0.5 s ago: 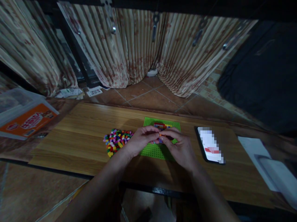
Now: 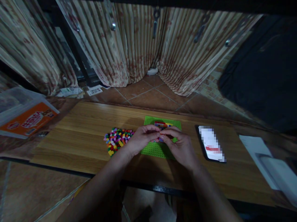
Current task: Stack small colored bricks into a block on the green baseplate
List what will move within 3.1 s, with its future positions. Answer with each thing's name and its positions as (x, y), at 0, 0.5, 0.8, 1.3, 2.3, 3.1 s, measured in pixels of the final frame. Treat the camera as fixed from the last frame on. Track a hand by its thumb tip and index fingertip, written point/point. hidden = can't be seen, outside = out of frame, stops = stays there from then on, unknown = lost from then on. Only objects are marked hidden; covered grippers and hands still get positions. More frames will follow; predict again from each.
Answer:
small orange brick: (160, 133) (160, 135) (160, 134) (158, 137) (172, 134) (169, 134)
left hand: (163, 135)/(162, 133) (163, 134)/(161, 132) (162, 133)/(161, 133) (162, 133)/(160, 133) (141, 135)/(142, 136) (140, 135)/(141, 136)
right hand: (162, 135)/(158, 135) (161, 135)/(158, 135) (161, 135)/(158, 135) (161, 136)/(157, 134) (172, 134)/(171, 132) (170, 136)/(168, 135)

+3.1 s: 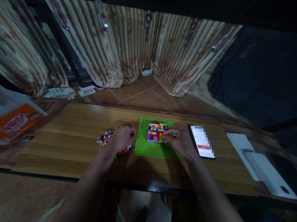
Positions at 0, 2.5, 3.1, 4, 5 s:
left hand: (134, 136)/(135, 137) (65, 82)/(65, 79) (102, 131)/(109, 130) (108, 134)/(113, 133) (121, 128)/(127, 127)
right hand: (164, 136)/(162, 136) (118, 143)/(111, 144) (121, 145)/(114, 148) (119, 144)/(116, 146) (127, 138)/(124, 138)

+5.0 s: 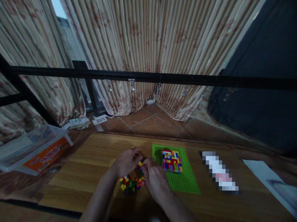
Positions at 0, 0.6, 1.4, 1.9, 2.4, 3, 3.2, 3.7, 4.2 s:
small yellow brick: (141, 164) (171, 159) (171, 162) (172, 162) (172, 163) stops
small yellow brick: hidden hidden hidden hidden hidden hidden hidden (150, 163) (161, 159)
left hand: (141, 156)/(144, 155) (171, 157)/(169, 162) (165, 160)/(165, 163) (168, 160)/(164, 163) (168, 161)/(164, 162) (141, 170)/(146, 172) (143, 167)/(148, 169) (149, 164)/(152, 165) (160, 162)/(162, 163)
right hand: (145, 167)/(142, 167) (173, 160)/(168, 160) (177, 163)/(174, 163) (176, 162)/(176, 163) (176, 163)/(176, 164) (177, 158)/(176, 159) (178, 157)/(176, 159) stops

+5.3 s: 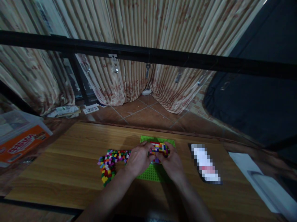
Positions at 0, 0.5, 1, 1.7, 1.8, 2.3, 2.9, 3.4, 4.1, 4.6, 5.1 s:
left hand: (152, 156)/(153, 152) (152, 156)/(153, 151) (147, 155)/(149, 150) (130, 164)/(135, 165) (131, 163)/(134, 164) (148, 152)/(149, 154) (152, 155)/(153, 159) (152, 156)/(153, 160) (151, 155)/(152, 155) (152, 155)/(150, 154) (150, 151)/(149, 152)
right hand: (158, 151)/(164, 142) (158, 152)/(163, 142) (158, 151)/(165, 142) (164, 147)/(166, 143) (164, 147)/(166, 143) (164, 146)/(166, 142) (164, 146)/(165, 143) (165, 147)/(164, 144) (164, 148)/(163, 145) stops

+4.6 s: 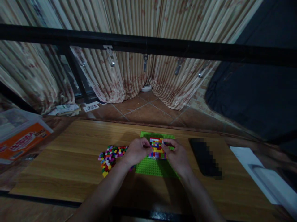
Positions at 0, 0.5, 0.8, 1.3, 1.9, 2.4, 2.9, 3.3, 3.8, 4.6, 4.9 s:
left hand: (152, 150)/(150, 149) (149, 146)/(148, 147) (129, 140)/(133, 143) (132, 149)/(134, 149) (131, 145)/(133, 147) (137, 141)/(139, 143) (147, 148)/(150, 151) (149, 151)/(152, 150) (149, 151)/(152, 151) (151, 149)/(151, 150) (138, 142)/(140, 145)
right hand: (163, 144)/(162, 141) (164, 145)/(162, 142) (169, 144)/(166, 142) (168, 139)/(169, 140) (164, 139)/(163, 140) (162, 141)/(161, 141) (165, 138)/(163, 140) (164, 138)/(162, 140) (163, 139)/(162, 141) (160, 141)/(159, 142) (161, 142)/(160, 142)

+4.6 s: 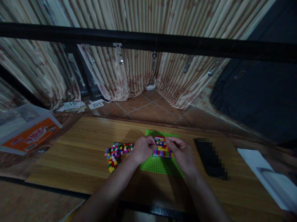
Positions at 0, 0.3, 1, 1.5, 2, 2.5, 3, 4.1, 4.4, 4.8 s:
left hand: (156, 147)/(156, 148) (143, 140)/(145, 143) (134, 156)/(139, 157) (139, 150)/(143, 152) (146, 151)/(149, 153) (151, 151)/(155, 153) (155, 150)/(158, 153) (155, 151)/(155, 150) (140, 148)/(143, 148) (133, 151)/(140, 150)
right hand: (165, 139)/(164, 140) (166, 140)/(166, 140) (164, 140)/(163, 140) (164, 140)/(163, 140) (165, 139)/(163, 140) (165, 139)/(163, 140) (165, 139)/(164, 140) (157, 147)/(163, 138) (163, 143)/(166, 138) (166, 141)/(165, 138)

